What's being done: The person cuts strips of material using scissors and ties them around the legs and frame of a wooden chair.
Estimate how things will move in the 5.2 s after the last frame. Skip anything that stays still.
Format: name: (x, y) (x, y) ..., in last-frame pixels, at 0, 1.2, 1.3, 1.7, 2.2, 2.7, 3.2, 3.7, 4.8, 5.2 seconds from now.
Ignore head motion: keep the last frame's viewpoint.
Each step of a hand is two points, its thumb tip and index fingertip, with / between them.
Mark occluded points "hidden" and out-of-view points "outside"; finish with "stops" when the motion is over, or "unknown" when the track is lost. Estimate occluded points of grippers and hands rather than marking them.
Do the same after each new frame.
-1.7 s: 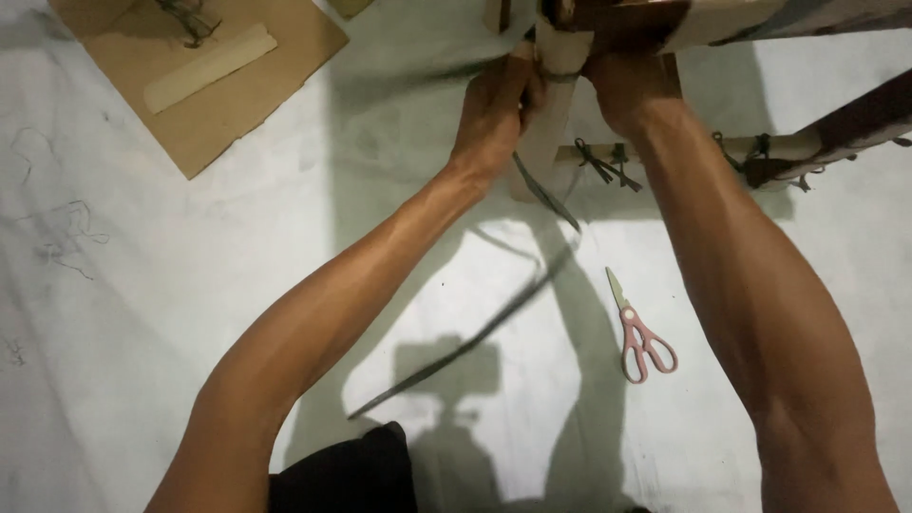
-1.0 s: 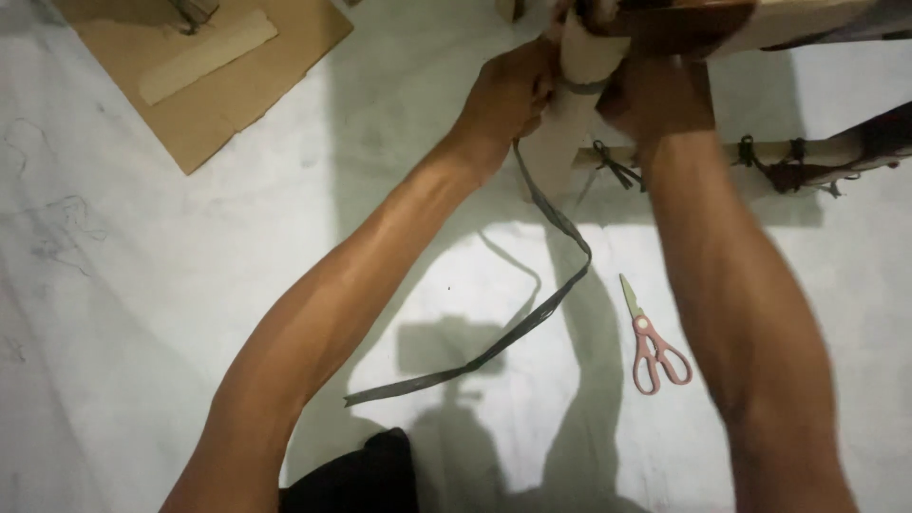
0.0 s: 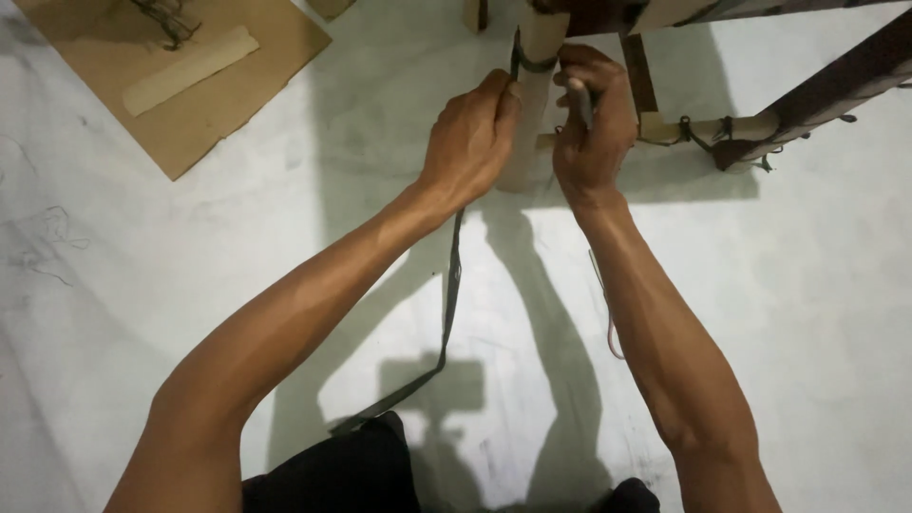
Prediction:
dark gray tying strip: (457, 242) (503, 248) (498, 249) (482, 249) (480, 249) (513, 94) (466, 219) (564, 233) (528, 227) (511, 230)
left hand: (515, 90)/(512, 110) (518, 91)/(523, 121) (515, 92)/(522, 120) (537, 87)/(534, 121) (527, 83)/(527, 123) (548, 125)/(539, 134) (516, 53)/(520, 65) (521, 88)/(542, 56) (537, 78)/(535, 81) (525, 82)/(527, 76)
right hand: (588, 80)/(575, 69) (556, 80)/(555, 75) (556, 78)/(557, 74) (549, 91)/(547, 82) (553, 86)/(544, 75) (546, 85)/(538, 69) (551, 95)/(537, 85) (558, 108)/(538, 91) (546, 92)/(551, 91) (541, 102)/(557, 103)

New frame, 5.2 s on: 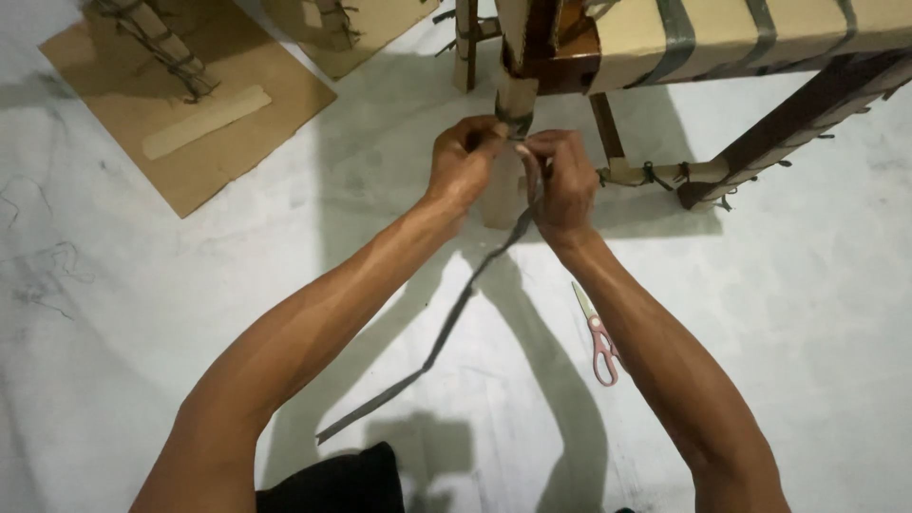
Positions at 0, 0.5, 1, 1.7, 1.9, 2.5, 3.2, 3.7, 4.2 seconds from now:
dark gray tying strip: (496, 254) (526, 257) (629, 212) (552, 139) (551, 139) (520, 138) (516, 128) (521, 124) (474, 145)
left hand: (505, 130)/(507, 126) (481, 108)/(483, 104) (484, 106)/(482, 102) (517, 126)/(491, 113) (511, 131)/(493, 110) (489, 128)/(500, 96) (494, 149)/(496, 126) (482, 145)/(488, 134) (447, 164)/(447, 161)
right hand: (518, 145)/(530, 146) (554, 140)/(558, 149) (628, 162)/(623, 160) (546, 163)/(560, 132) (560, 161)/(552, 141) (499, 149)/(516, 119) (503, 143)/(501, 141) (529, 142)/(515, 147) (542, 177)/(533, 177)

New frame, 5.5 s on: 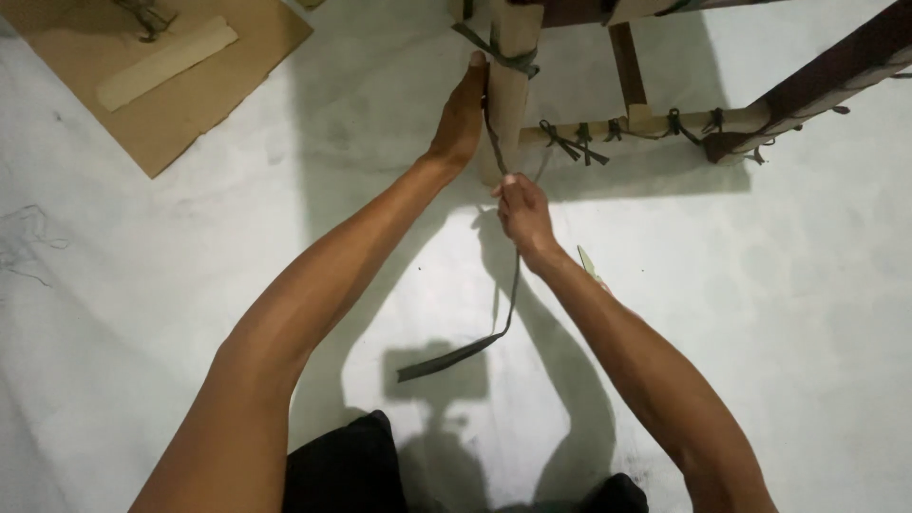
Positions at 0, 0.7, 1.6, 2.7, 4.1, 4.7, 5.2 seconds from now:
dark gray tying strip: (500, 160) (529, 121) (504, 137) (485, 144) (495, 156) (500, 159) (486, 138)
left hand: (476, 60)/(501, 63) (471, 47)/(500, 44) (504, 96)/(505, 94) (442, 198)/(458, 212) (491, 130)/(497, 126) (483, 155)/(484, 137) (451, 127)/(446, 128)
right hand: (507, 177)/(496, 197) (593, 109)/(596, 116) unknown

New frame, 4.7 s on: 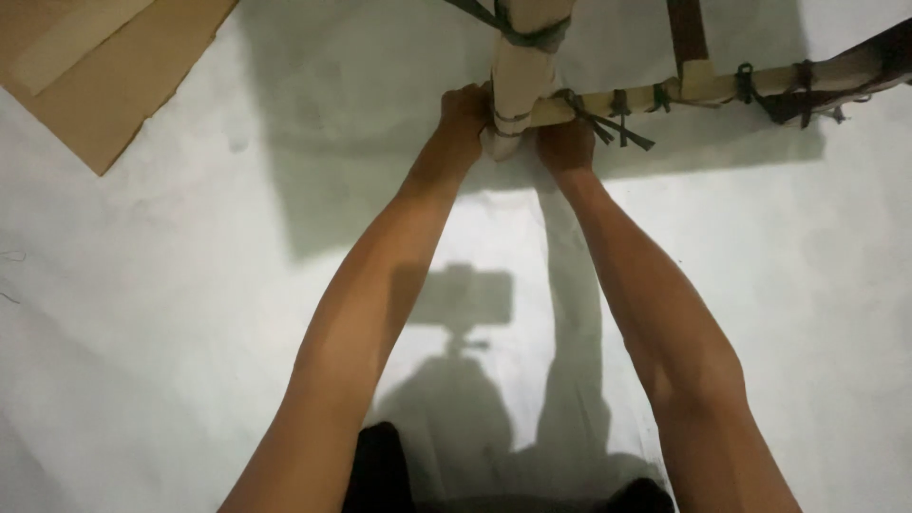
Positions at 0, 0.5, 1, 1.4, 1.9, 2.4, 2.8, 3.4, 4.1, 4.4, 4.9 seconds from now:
dark gray tying strip: (509, 125) (491, 104) (494, 119) (506, 121) (503, 112) (492, 125) (498, 126) (505, 128) (495, 129) stops
left hand: (487, 122)/(487, 98) (445, 93)/(440, 93) (486, 188)/(487, 182) (496, 227)/(501, 222) (469, 189)/(468, 180) (476, 169)/(474, 150) (486, 159)/(480, 126) (491, 90)/(498, 91) (482, 78)/(497, 71) (480, 70)/(494, 72) (475, 61)/(492, 67)
right hand: (534, 113)/(546, 101) (551, 183)/(559, 177) (491, 176)/(480, 168) (510, 177)/(496, 173) (535, 181)/(521, 182) (538, 173)/(534, 169) (546, 144)/(545, 141) (531, 104)/(536, 95) (521, 129)/(517, 130) (519, 135)/(512, 130) (533, 109)/(531, 95)

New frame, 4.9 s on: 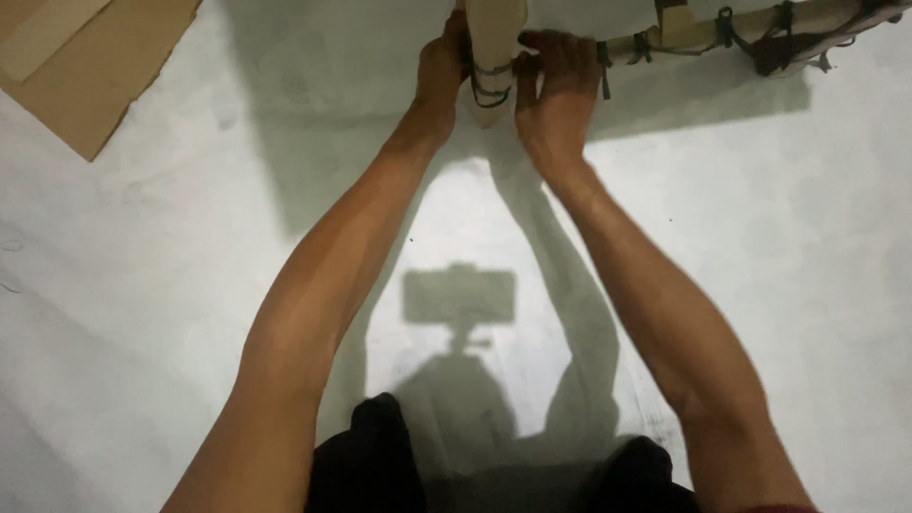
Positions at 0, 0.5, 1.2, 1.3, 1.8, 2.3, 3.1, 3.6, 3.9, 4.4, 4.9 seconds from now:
dark gray tying strip: (487, 88) (480, 95) (491, 72) (491, 70) (491, 64) (492, 76) (497, 85) (496, 83) (499, 81) stops
left hand: (462, 17)/(481, 25) (454, 25)/(476, 33) (484, 91)/(476, 82) (500, 91)/(484, 85) (496, 94)/(478, 90) (507, 80)/(463, 26) (471, 8)/(486, 3) (462, 3)/(466, 2) (471, 3)/(473, 1) (476, 72)/(477, 38) (482, 30)/(479, 5)
right hand: (524, 60)/(521, 44) (502, 47)/(507, 37) (524, 62)/(521, 54) (524, 63)/(520, 56) (526, 71)/(521, 61) (524, 62)/(521, 57) (530, 46)/(522, 45) (523, 36)/(519, 35) (524, 30)/(519, 18) (515, 24)/(513, 11) (508, 47)/(503, 12)

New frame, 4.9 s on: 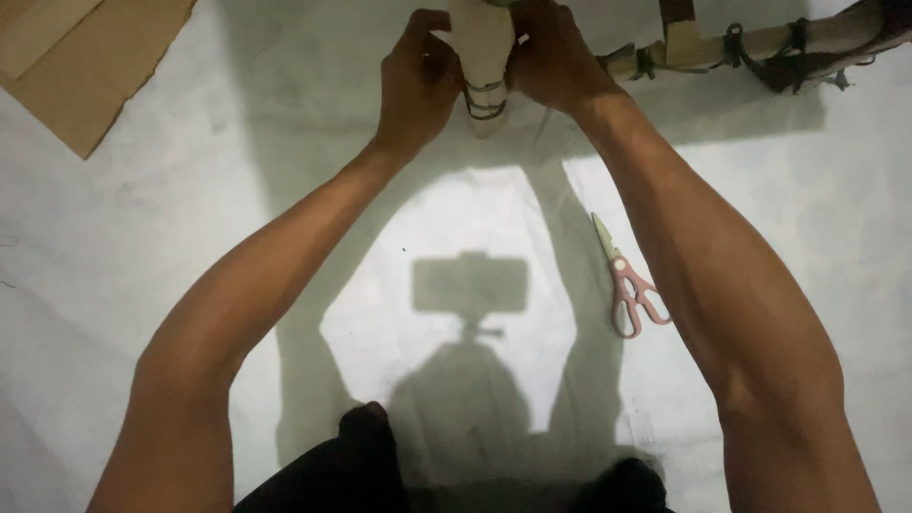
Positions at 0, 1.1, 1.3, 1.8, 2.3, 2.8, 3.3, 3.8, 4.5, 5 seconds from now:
left hand: (464, 55)/(461, 28) (466, 66)/(463, 44) (466, 69)/(467, 48) (465, 63)/(470, 34) (456, 64)/(463, 35) (455, 58)/(442, 24) (450, 64)/(437, 39) (452, 61)/(446, 41) stops
right hand: (493, 71)/(488, 34) (511, 72)/(506, 52) (506, 69)/(499, 44) (488, 71)/(494, 32) (495, 70)/(504, 34) (489, 78)/(495, 52) (489, 72)/(487, 48) (490, 37)/(487, 21) (478, 37)/(477, 25) (484, 42)/(486, 11)

